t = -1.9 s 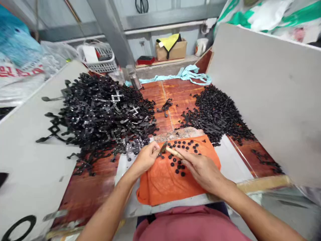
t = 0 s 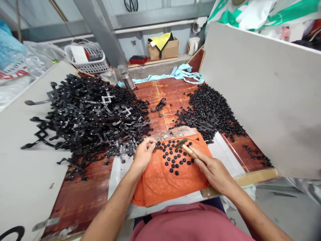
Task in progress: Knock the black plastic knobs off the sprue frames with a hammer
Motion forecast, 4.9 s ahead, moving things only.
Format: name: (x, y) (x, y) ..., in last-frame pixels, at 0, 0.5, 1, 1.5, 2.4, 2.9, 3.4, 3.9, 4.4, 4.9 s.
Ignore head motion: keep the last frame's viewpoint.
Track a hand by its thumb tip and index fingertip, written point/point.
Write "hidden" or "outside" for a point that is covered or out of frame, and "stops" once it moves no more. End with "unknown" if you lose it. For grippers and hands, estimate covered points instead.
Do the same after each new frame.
wooden-handled hammer with green head: (189, 151) (155, 141) (152, 147) (193, 149) (186, 153) (182, 151) (173, 145) (170, 146) (174, 152) (173, 146)
black plastic sprue frame: (157, 146) (154, 154) (155, 163) (156, 152) stops
left hand: (155, 143)/(156, 143) (157, 147)/(157, 141) (154, 154)/(157, 155) (152, 144)/(154, 147) stops
right hand: (197, 160)/(190, 147) (161, 150)/(163, 151) (159, 156)/(162, 157) (193, 158)/(191, 157) (193, 162)/(187, 159) (190, 158)/(183, 147) (181, 155)/(174, 141) (178, 154)/(171, 142) (188, 161)/(178, 149) (188, 158)/(178, 145)

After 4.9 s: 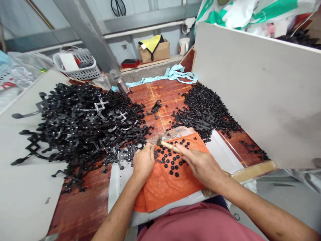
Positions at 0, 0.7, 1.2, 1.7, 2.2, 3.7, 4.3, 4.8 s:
wooden-handled hammer with green head: (171, 147) (190, 144) (189, 146) (179, 145) (179, 146) (176, 137) (155, 144) (145, 164)
black plastic sprue frame: (156, 155) (154, 145) (154, 144) (150, 142) (152, 143) (152, 142) (136, 172) (128, 182)
left hand: (151, 148)/(152, 149) (150, 147)/(154, 144) (154, 145)/(157, 142) (154, 147)/(156, 146) (154, 146)/(156, 146) (152, 146)/(154, 146) (143, 178)/(147, 177) (135, 191)/(139, 187)
right hand: (186, 159)/(176, 146) (199, 154)/(192, 141) (199, 156)/(191, 143) (190, 155)/(182, 143) (189, 155)/(180, 143) (186, 147)/(180, 139) (160, 143)/(162, 144) (150, 167)/(156, 163)

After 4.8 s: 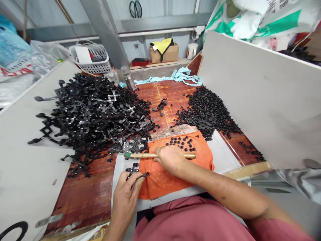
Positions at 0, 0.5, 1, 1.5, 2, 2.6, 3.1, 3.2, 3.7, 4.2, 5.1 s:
wooden-handled hammer with green head: (150, 155) (181, 164) (186, 180) (187, 180) (187, 180) (177, 161) (175, 159) (174, 162) (188, 153) (202, 160) (169, 159)
black plastic sprue frame: (134, 170) (144, 156) (149, 156) (149, 156) (150, 156) (149, 156) (149, 155) (148, 156) (152, 158) (156, 163) (153, 165)
left hand: (141, 178)/(143, 175) (150, 161)/(151, 159) (156, 162)/(155, 160) (154, 162)/(155, 160) (156, 161)/(156, 160) (157, 161)/(156, 159) (157, 162)/(156, 160) (157, 161)/(156, 160) (156, 164)/(158, 165) (162, 171)/(162, 173) (160, 172)/(159, 176)
right hand: (155, 159)/(161, 155) (190, 173)/(184, 167) (197, 189)/(188, 177) (197, 189)/(189, 177) (198, 189)/(187, 177) (192, 172)/(183, 158) (190, 170)/(181, 158) (189, 172)/(180, 160) (198, 165)/(191, 151) (213, 173)/(204, 159) (181, 168)/(174, 156)

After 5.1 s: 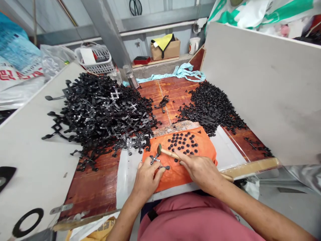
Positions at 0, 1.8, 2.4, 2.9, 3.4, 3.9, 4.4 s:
wooden-handled hammer with green head: (171, 155) (214, 154) (212, 155) (216, 152) (211, 153) (211, 154) (202, 153)
black plastic sprue frame: hidden hidden (209, 106) (210, 98) (169, 143) (169, 154) (169, 154)
left hand: (162, 168)/(161, 171) (173, 97)/(171, 97) (211, 108)/(210, 107) (221, 95)/(212, 97) (170, 142)/(168, 148) (169, 155)/(169, 159) (168, 157)/(169, 157)
right hand: (183, 163)/(175, 152) (223, 164)/(214, 151) (220, 165)/(211, 155) (224, 164)/(215, 153) (220, 163)/(212, 153) (218, 163)/(211, 153) (214, 165)/(205, 152)

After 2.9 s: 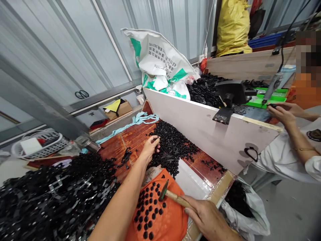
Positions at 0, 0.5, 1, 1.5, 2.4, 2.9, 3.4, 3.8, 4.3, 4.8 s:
wooden-handled hammer with green head: (177, 199) (177, 199) (178, 200) (164, 208) (147, 226) (162, 215) (171, 220) stops
black plastic sprue frame: (157, 142) (126, 218) (132, 234) (136, 231) (134, 234) outside outside (138, 240) (142, 240) outside
left hand: (162, 138)/(159, 139) (126, 219)/(128, 226) (131, 237)/outside (133, 238)/(138, 235) (134, 238)/(139, 239) outside outside outside outside outside
right hand: (187, 210)/(176, 200) (186, 209)/(179, 198) (185, 210)/(179, 198) (177, 220)/(167, 206) (164, 232)/(153, 219) (176, 228)/(165, 211) (184, 232)/(174, 217) stops

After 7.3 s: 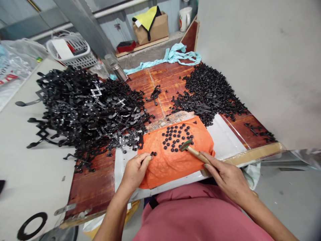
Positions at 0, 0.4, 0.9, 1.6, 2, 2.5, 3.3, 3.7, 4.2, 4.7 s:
wooden-handled hammer with green head: (197, 154) (197, 156) (178, 156) (166, 155) (174, 146) (182, 155) (197, 154) (202, 155) (199, 155) (197, 154)
black plastic sprue frame: (151, 155) (152, 155) (151, 157) (150, 159) (161, 164) (167, 164) (161, 157) (164, 156) (164, 155) hidden
left hand: (150, 157)/(153, 159) (150, 156)/(153, 162) (152, 158)/(155, 161) (152, 157)/(153, 164) (158, 164)/(161, 155) (161, 155)/(155, 145) (160, 148)/(157, 150) (163, 148)/(161, 150) (162, 147)/(161, 149) unknown
right hand: (207, 164)/(200, 152) (208, 168)/(200, 155) (193, 166)/(183, 154) (183, 164)/(173, 153) (175, 162)/(171, 155) (178, 170)/(175, 166) (197, 166)/(191, 155) (203, 167)/(198, 156) (203, 167)/(196, 156) (204, 166)/(195, 153)

